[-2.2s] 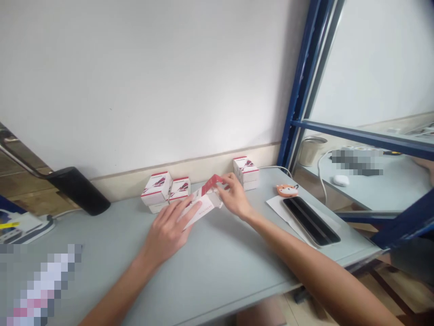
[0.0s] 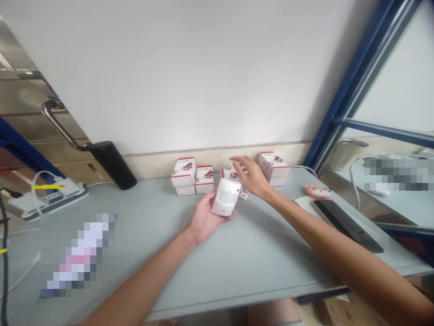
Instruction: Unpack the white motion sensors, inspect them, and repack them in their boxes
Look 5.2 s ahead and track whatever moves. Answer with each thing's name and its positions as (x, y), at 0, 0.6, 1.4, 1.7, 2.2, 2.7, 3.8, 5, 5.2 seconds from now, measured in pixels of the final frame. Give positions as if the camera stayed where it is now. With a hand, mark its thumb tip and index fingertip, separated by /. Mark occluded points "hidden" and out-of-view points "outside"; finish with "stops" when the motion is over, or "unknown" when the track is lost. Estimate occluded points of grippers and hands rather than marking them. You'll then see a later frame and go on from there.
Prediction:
white motion sensor: (226, 197) (230, 200) (240, 209) (240, 211) (230, 212) (228, 211) (220, 202) (219, 196) (219, 195)
left hand: (219, 191)/(231, 190) (223, 193)/(235, 195) (232, 201)/(246, 210) (234, 202)/(246, 214) (225, 202)/(236, 216) (222, 203)/(234, 207) (215, 196)/(226, 202) (213, 191)/(225, 193) (212, 190)/(225, 192)
right hand: (234, 162)/(228, 159) (241, 174)/(229, 184) (301, 136)/(289, 151) (309, 136)/(306, 147) (308, 136)/(301, 145) (301, 140)/(296, 147) (236, 185)/(237, 192) (244, 171)/(238, 178) (243, 171)/(237, 177)

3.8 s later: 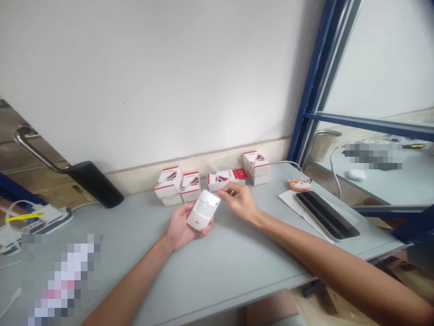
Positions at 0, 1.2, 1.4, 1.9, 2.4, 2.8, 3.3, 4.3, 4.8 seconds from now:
white motion sensor: (203, 210) (202, 205) (201, 204) (202, 205) (208, 208) (205, 207) (199, 202) (205, 205) (207, 199)
clear plastic bag: hidden (216, 170) (216, 170) (218, 170) (217, 173) (214, 170) (213, 174) (210, 181) (204, 187)
left hand: (198, 205)/(211, 209) (195, 200)/(208, 200) (194, 200)/(208, 200) (194, 200)/(208, 201) (199, 203)/(213, 203) (198, 202)/(211, 203) (192, 199)/(204, 199) (202, 199)/(211, 196) (207, 207)/(206, 191)
right hand: (218, 191)/(220, 198) (224, 176)/(220, 184) (223, 176)/(219, 183) (227, 174)/(222, 180) (225, 175)/(221, 183) (218, 179)/(215, 186) (214, 187)/(212, 189) (210, 196)/(207, 204) (210, 212)/(212, 205)

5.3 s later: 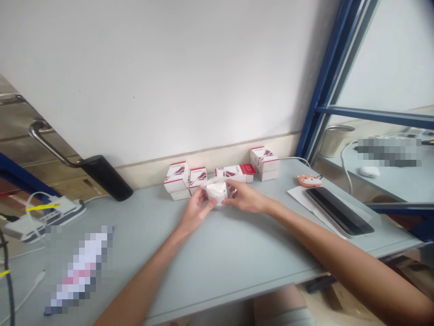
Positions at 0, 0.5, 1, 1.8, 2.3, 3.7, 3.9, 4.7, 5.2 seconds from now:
white motion sensor: (216, 192) (217, 192) (217, 196) (215, 199) (216, 198) (216, 194) (203, 186) (200, 184) (215, 181)
clear plastic bag: (216, 188) (217, 194) (217, 199) (215, 202) (217, 201) (217, 197) (202, 186) (201, 185) (214, 181)
left hand: (219, 201)/(215, 187) (218, 199)/(218, 190) (205, 189)/(207, 185) (198, 184)/(201, 187) (217, 194)/(214, 186) (220, 199)/(218, 189) (198, 183)/(201, 179) (197, 181)/(197, 175) (217, 199)/(195, 172)
right hand: (222, 202)/(219, 189) (222, 206)/(223, 196) (219, 197)/(217, 186) (220, 194)/(219, 188) (226, 181)/(225, 183) (221, 196)/(221, 177) (222, 195)/(221, 184) (223, 180)/(221, 179) (232, 173)/(232, 177)

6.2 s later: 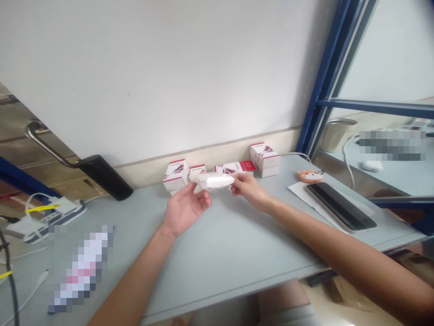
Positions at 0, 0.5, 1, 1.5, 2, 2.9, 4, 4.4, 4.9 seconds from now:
white and red sensor box: (232, 168) (232, 168) (232, 168) (235, 170) (223, 170) (226, 197) (223, 201) stops
white motion sensor: (215, 182) (206, 188) (214, 196) (261, 140) (262, 138) hidden hidden hidden hidden
clear plastic bag: (214, 182) (206, 188) (214, 195) (263, 138) (263, 138) hidden hidden hidden hidden
left hand: (197, 184)/(203, 181) (194, 178)/(204, 179) (215, 184)/(218, 180) (232, 171)/(228, 159) (212, 170)/(216, 177) (208, 189)/(210, 178) (217, 203)/(204, 183) (217, 200)/(211, 186) (217, 200)/(212, 185)
right hand: (226, 176)/(231, 184) (219, 190)/(226, 195) (218, 218)/(208, 178) (245, 149)/(281, 121) (248, 149)/(284, 120) (223, 188)/(219, 185) (227, 174)/(226, 172) (227, 177)/(228, 175) (228, 187)/(230, 187)

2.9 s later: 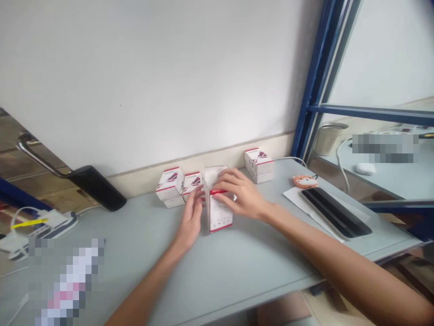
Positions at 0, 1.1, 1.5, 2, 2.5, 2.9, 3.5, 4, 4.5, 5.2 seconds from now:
white and red sensor box: (219, 206) (214, 212) (214, 212) (214, 213) (214, 213) (211, 208) (219, 209) (212, 212) stops
white mounting bracket: (231, 196) (231, 196) (231, 196) (231, 196) (231, 196) (231, 196) (229, 183) (226, 169) (205, 204) (209, 202)
left hand: (201, 199)/(204, 187) (210, 214)/(195, 194) (210, 211)/(203, 196) (210, 210)/(204, 195) (208, 210)/(206, 200) (204, 208)/(193, 199) (216, 218)/(217, 205) (210, 210)/(198, 203) (216, 216)/(201, 197) (211, 213)/(198, 206)
right hand: (215, 198)/(211, 195) (218, 184)/(218, 182) (218, 187)/(219, 185) (219, 198)/(221, 198) (216, 201)/(220, 203) (222, 186)/(219, 181) (227, 173)/(228, 181) (228, 178)/(228, 172) (222, 202)/(210, 207) (235, 190)/(231, 187)

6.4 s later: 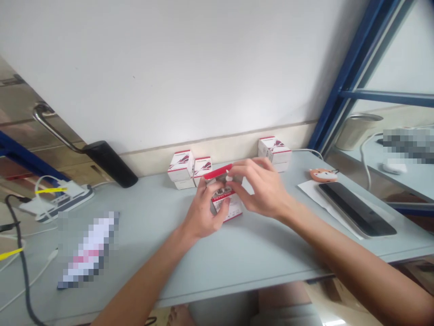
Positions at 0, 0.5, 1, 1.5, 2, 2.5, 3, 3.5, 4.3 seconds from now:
white and red sensor box: (228, 201) (228, 200) (227, 201) (226, 202) (225, 200) (225, 200) (224, 199) (226, 197) (217, 188)
left hand: (225, 199)/(227, 186) (226, 198)/(227, 185) (226, 197)/(226, 179) (226, 198)/(224, 177) (225, 197)/(217, 175) (224, 194)/(221, 180) (224, 195)/(220, 179) (225, 192)/(223, 179) (207, 182)/(202, 175)
right hand: (233, 181)/(227, 178) (242, 180)/(229, 185) (236, 185)/(222, 181) (234, 190)/(218, 184) (234, 188)/(221, 182) (231, 186)/(224, 181) (235, 177)/(230, 176) (232, 179)/(229, 175) (223, 197)/(221, 169)

